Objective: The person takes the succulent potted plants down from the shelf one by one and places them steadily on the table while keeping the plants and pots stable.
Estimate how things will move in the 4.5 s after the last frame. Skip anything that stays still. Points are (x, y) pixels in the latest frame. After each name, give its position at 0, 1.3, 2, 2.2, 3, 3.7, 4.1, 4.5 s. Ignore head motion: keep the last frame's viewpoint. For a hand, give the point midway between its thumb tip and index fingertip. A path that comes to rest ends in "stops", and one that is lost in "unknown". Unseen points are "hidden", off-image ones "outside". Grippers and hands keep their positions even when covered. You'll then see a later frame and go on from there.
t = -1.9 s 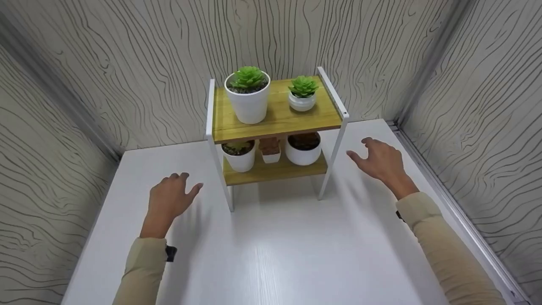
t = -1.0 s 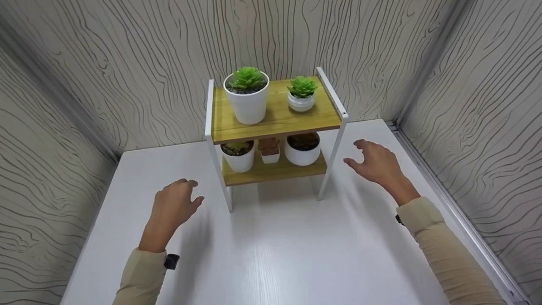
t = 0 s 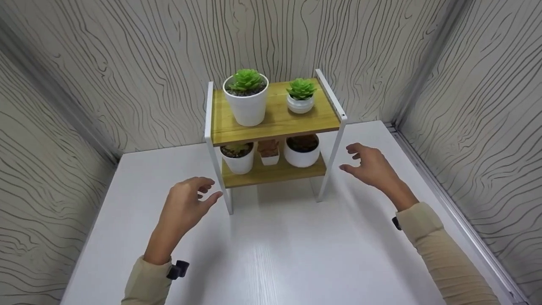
left hand: (224, 198) (249, 185) (243, 161) (244, 158) (241, 141) (241, 130) (241, 122) (241, 118)
right hand: (351, 166) (343, 168) (339, 165) (339, 164) (340, 156) stops

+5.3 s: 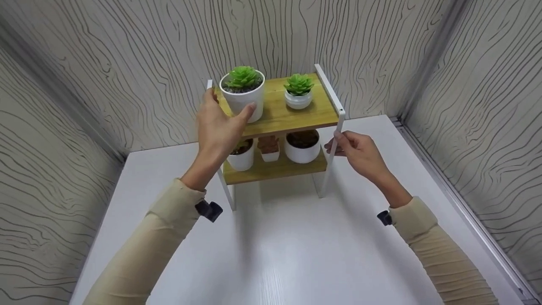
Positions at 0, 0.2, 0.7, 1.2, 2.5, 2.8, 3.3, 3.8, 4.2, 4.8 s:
green succulent in tall white pot: (243, 95) (243, 95) (243, 94) (245, 94) (246, 94) (246, 94) (249, 95) (251, 95) (254, 103) (256, 119)
left hand: (241, 104) (244, 102) (251, 101) (252, 96) (255, 96) (255, 96) (256, 96) (261, 100) (263, 106) (266, 124)

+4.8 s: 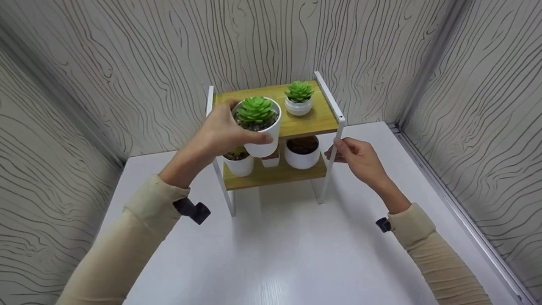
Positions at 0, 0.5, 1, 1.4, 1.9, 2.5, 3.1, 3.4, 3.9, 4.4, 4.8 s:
green succulent in tall white pot: (257, 125) (260, 132) (263, 143) (266, 153) (263, 165) (268, 186) (261, 192) (261, 195) (254, 199) (245, 201) (237, 205)
left hand: (267, 130) (268, 135) (272, 146) (275, 157) (272, 171) (277, 192) (273, 200) (273, 204) (265, 207) (257, 208) (248, 211)

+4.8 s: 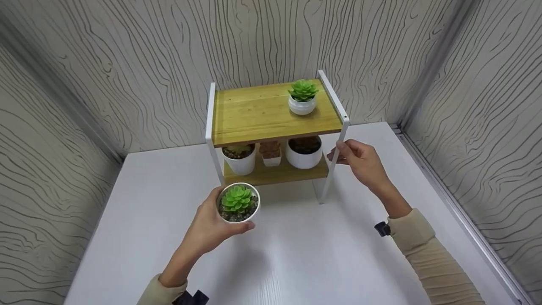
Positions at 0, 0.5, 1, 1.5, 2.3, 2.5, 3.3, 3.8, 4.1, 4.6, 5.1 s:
green succulent in tall white pot: (238, 204) (230, 208) (219, 214) (211, 215) (197, 213) (196, 211) (196, 201) stops
left hand: (249, 211) (241, 214) (230, 220) (219, 221) (205, 219) (204, 218) (203, 207) (203, 202) stops

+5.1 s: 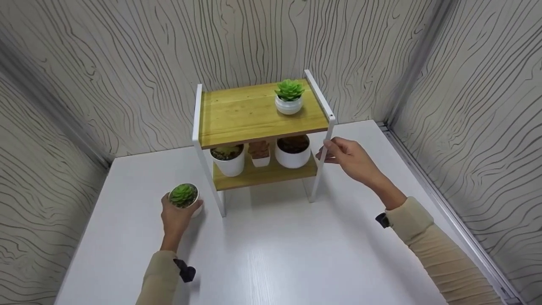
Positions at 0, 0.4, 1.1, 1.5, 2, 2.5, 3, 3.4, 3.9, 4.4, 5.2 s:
left hand: (191, 204) (189, 201) (199, 184) (205, 179) (208, 178) (210, 175) (213, 173) stops
right hand: (328, 156) (328, 155) (328, 155) (328, 156) (328, 155) (335, 147) (342, 142) (327, 134) (315, 121) (303, 116) (301, 110)

